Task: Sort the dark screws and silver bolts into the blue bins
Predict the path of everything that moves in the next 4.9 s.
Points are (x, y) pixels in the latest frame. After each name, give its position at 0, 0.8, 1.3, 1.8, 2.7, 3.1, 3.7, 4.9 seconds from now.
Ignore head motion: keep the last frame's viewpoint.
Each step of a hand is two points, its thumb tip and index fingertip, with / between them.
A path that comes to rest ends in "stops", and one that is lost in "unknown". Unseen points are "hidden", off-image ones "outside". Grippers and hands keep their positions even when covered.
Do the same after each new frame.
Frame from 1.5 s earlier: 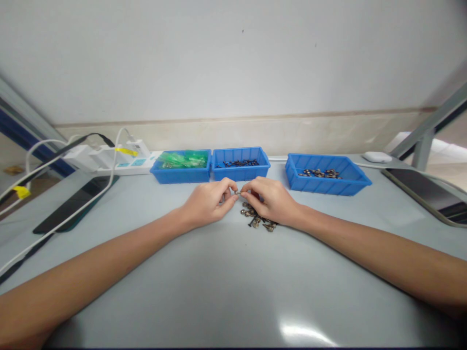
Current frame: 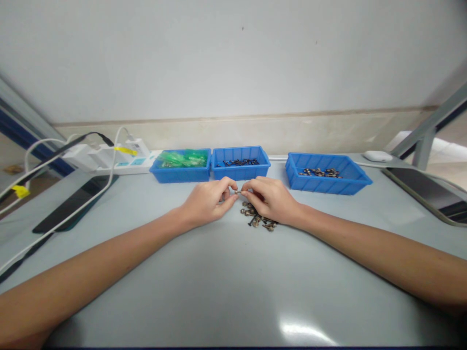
left hand: (236, 197)/(235, 191) (234, 196)/(233, 196) (236, 197)/(236, 191) (235, 196)/(235, 195) (235, 195)/(234, 197) (236, 194)/(233, 201) (236, 197)/(236, 194) (235, 194)/(236, 197)

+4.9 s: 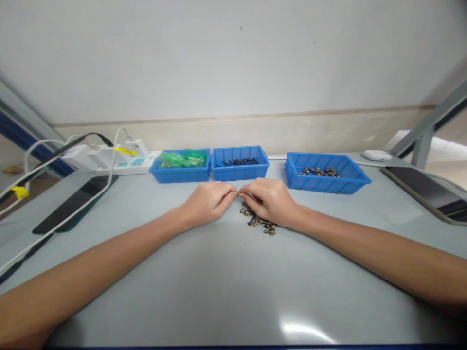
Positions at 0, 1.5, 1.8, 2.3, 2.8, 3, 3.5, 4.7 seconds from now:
right hand: (244, 195)/(243, 197) (247, 190)/(244, 192) (246, 191)/(244, 192) (245, 191)/(243, 192) (245, 191)/(243, 192) (245, 192)/(243, 194) (241, 194)/(241, 193) (243, 194)/(239, 188)

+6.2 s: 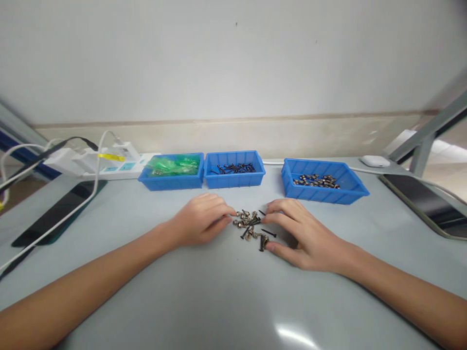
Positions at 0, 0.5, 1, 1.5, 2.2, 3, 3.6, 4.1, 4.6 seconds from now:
long dark screw: hidden hidden hidden (230, 247) (243, 258) (248, 250) (250, 253) stops
left hand: (230, 218)/(234, 216) (235, 234)/(242, 232) (241, 237)/(242, 238) (219, 244)/(221, 241) (236, 265)/(245, 257) (241, 256)/(244, 256) (240, 260)/(243, 258) (243, 265)/(247, 265) (242, 263)/(245, 264)
right hand: (270, 243)/(262, 223) (271, 236)/(265, 230) (271, 235)/(266, 230) (247, 263)/(240, 247) (252, 261)/(249, 256) (257, 256)/(255, 255) (256, 263)/(252, 254) (258, 263)/(252, 258) (259, 263)/(256, 260)

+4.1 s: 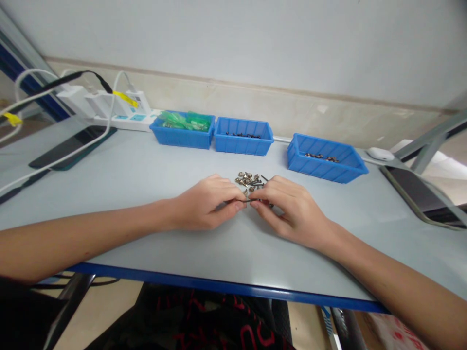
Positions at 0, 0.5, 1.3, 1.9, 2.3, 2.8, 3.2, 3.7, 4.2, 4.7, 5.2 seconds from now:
long dark screw: (250, 200) (247, 200) (250, 199) (250, 200) (247, 203) (250, 203) (245, 203) (249, 201) (247, 200) (246, 201) (265, 160)
left hand: (241, 205)/(243, 210) (240, 205)/(242, 208) (241, 202)/(248, 200) (238, 203)/(238, 207) (238, 206)/(238, 207) (239, 205)/(238, 207) (238, 205)/(239, 204) (240, 205)/(241, 207) (241, 204)/(244, 204) (241, 204)/(240, 202) (244, 200)/(252, 172)
right hand: (255, 205)/(250, 203) (256, 204)/(252, 205) (257, 201)/(254, 201) (254, 207)/(251, 201) (256, 205)/(252, 206) (255, 207)/(250, 202) (253, 205)/(255, 210) (253, 205)/(253, 204) (256, 205)/(253, 207) (253, 206)/(254, 208) (272, 163)/(270, 166)

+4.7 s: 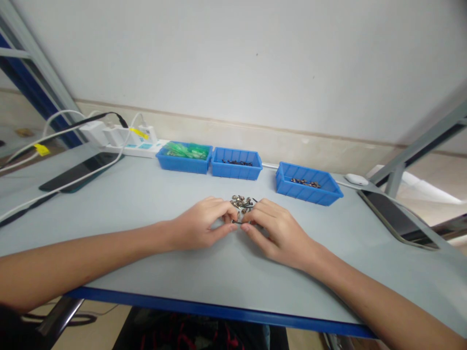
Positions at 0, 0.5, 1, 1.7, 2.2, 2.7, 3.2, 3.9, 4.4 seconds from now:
long dark screw: (239, 223) (253, 187) hidden hidden hidden hidden hidden hidden hidden
bunch of silver bolts: (242, 202) (242, 202) (240, 205) (229, 207) (226, 208) (224, 205) (223, 205) (221, 208) hidden
left hand: (234, 225)/(234, 224) (238, 221)/(244, 196) (243, 220)/(253, 201) (236, 213)/(239, 214) (226, 213)/(235, 215) (230, 209)/(232, 212) (223, 208)/(230, 207) (225, 214)/(230, 212) (234, 232)/(238, 221)
right hand: (245, 227)/(246, 229) (258, 190)/(257, 192) (260, 205)/(260, 204) (267, 223)/(262, 226) (269, 226)/(263, 229) (261, 226)/(254, 229) (257, 216)/(254, 213) (244, 214)/(243, 215) (246, 228)/(247, 223)

